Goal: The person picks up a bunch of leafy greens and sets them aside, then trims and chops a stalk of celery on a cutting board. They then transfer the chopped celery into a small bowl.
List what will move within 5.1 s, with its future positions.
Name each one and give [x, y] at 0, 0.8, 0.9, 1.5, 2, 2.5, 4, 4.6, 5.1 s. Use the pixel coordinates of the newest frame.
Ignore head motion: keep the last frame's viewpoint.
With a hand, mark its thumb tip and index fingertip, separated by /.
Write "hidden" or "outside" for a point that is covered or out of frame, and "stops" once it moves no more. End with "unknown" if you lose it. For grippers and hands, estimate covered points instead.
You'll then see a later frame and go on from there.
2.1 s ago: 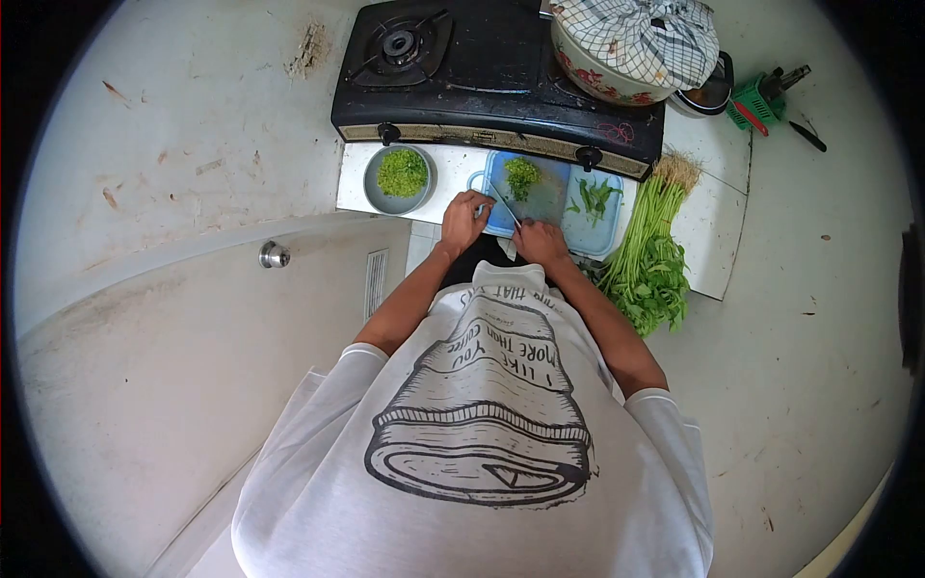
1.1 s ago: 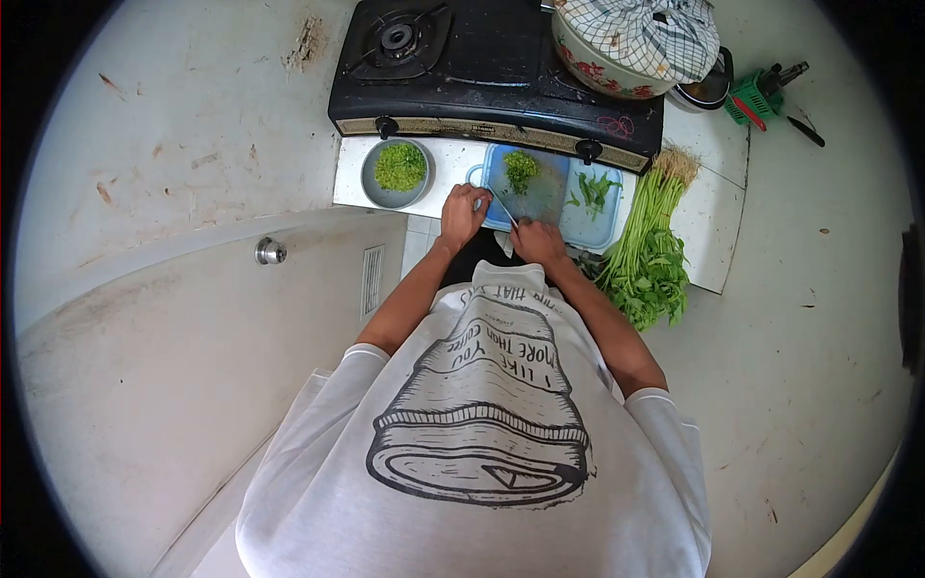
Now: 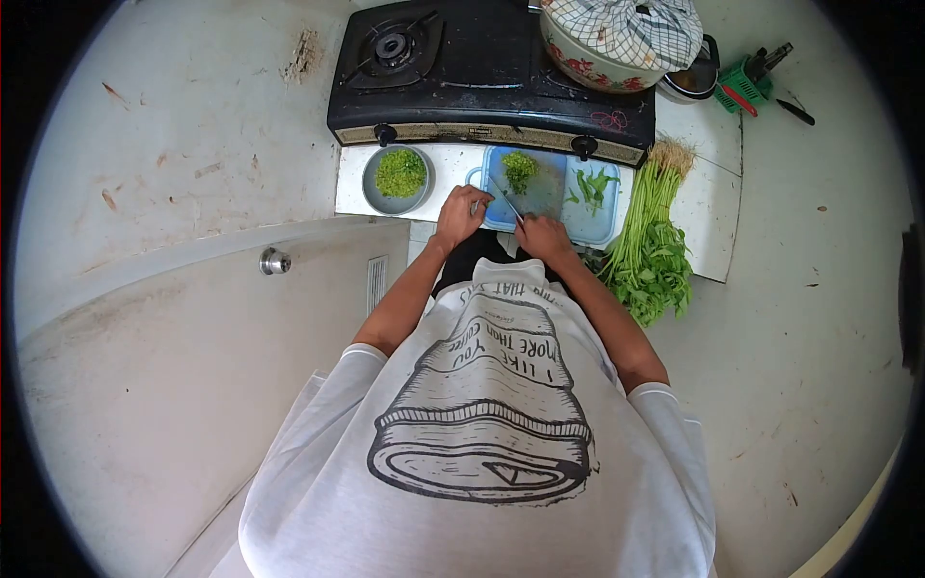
left hand: [482, 204]/[490, 200] [486, 205]/[487, 202] [486, 206]/[488, 203] [485, 207]/[486, 204] [487, 208]/[488, 205] [492, 192]/[498, 188] [495, 185]/[494, 182] [495, 198]/[494, 194] [493, 197]/[492, 194]

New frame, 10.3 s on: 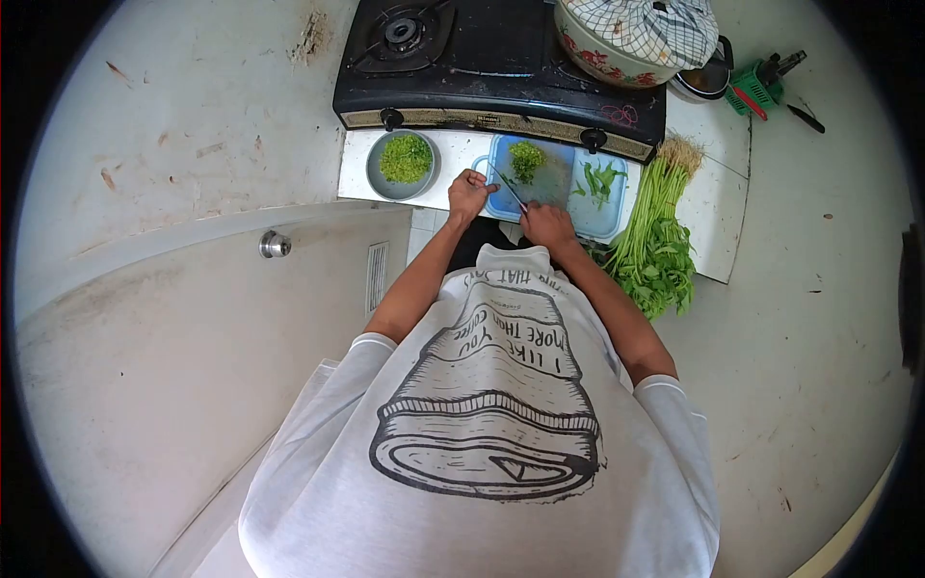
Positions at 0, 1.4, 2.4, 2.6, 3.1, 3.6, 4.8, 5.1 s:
kitchen knife with red handle: [515, 195] [540, 188] [541, 198] [542, 181] [538, 167] [538, 173] [592, 279] [605, 281]
left hand: [498, 189]/[483, 183] [520, 190]/[531, 168] [469, 218]/[465, 191] [473, 220]/[470, 194] [479, 185]/[483, 159] [500, 172]/[523, 149] [603, 195]/[620, 202] [598, 192]/[611, 196]
right hand: [524, 214]/[535, 214] [548, 205]/[561, 202] [555, 210]/[567, 198] [554, 193]/[567, 187] [549, 175]/[567, 179] [535, 183]/[550, 191] [589, 288]/[592, 300] [599, 291]/[600, 303]

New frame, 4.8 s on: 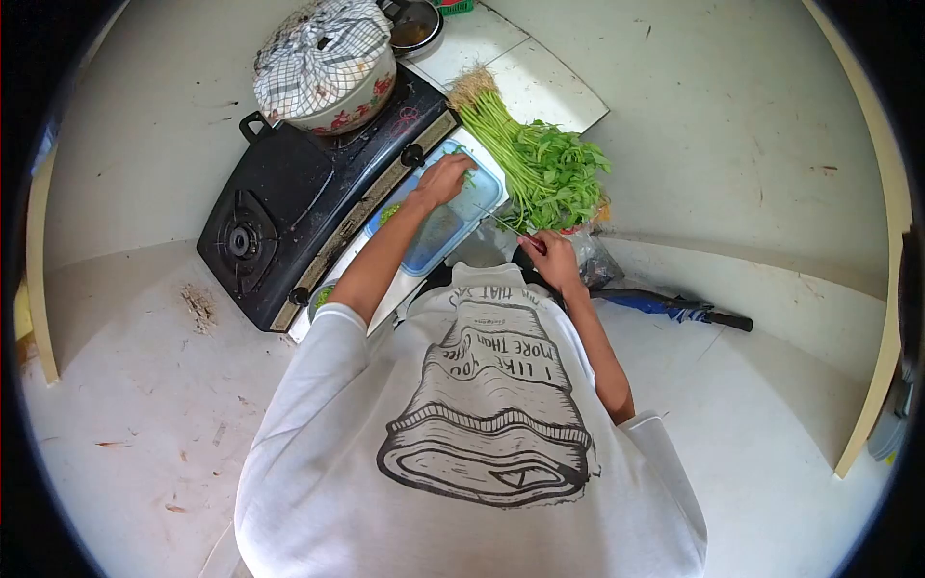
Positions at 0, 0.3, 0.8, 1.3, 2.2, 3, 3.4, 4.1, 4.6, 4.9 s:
kitchen knife with red handle: [517, 233] [527, 223] [531, 214] [537, 199] [486, 147] [440, 180] [396, 199] [408, 233] [415, 243] [415, 247]
leafy celery sprig: hidden hidden [458, 180] [442, 169] [485, 193] [444, 219] [400, 241] [386, 251] stops
left hand: [460, 178]/[474, 167] [457, 180]/[467, 171] [457, 185]/[457, 180] [451, 162]/[449, 161] [481, 198]/[485, 191] [452, 224]/[459, 226] [395, 234]/[405, 228] [385, 259]/[384, 253] [392, 258]/[391, 250] [395, 257]/[393, 248]
right hand: [522, 241]/[536, 243] [531, 234]/[543, 238] [534, 222]/[546, 228] [539, 209]/[547, 220] [489, 182]/[488, 179] [449, 212]/[446, 207] [403, 232]/[406, 229] [419, 242]/[432, 240] [432, 254]/[438, 244] [433, 257]/[443, 246]

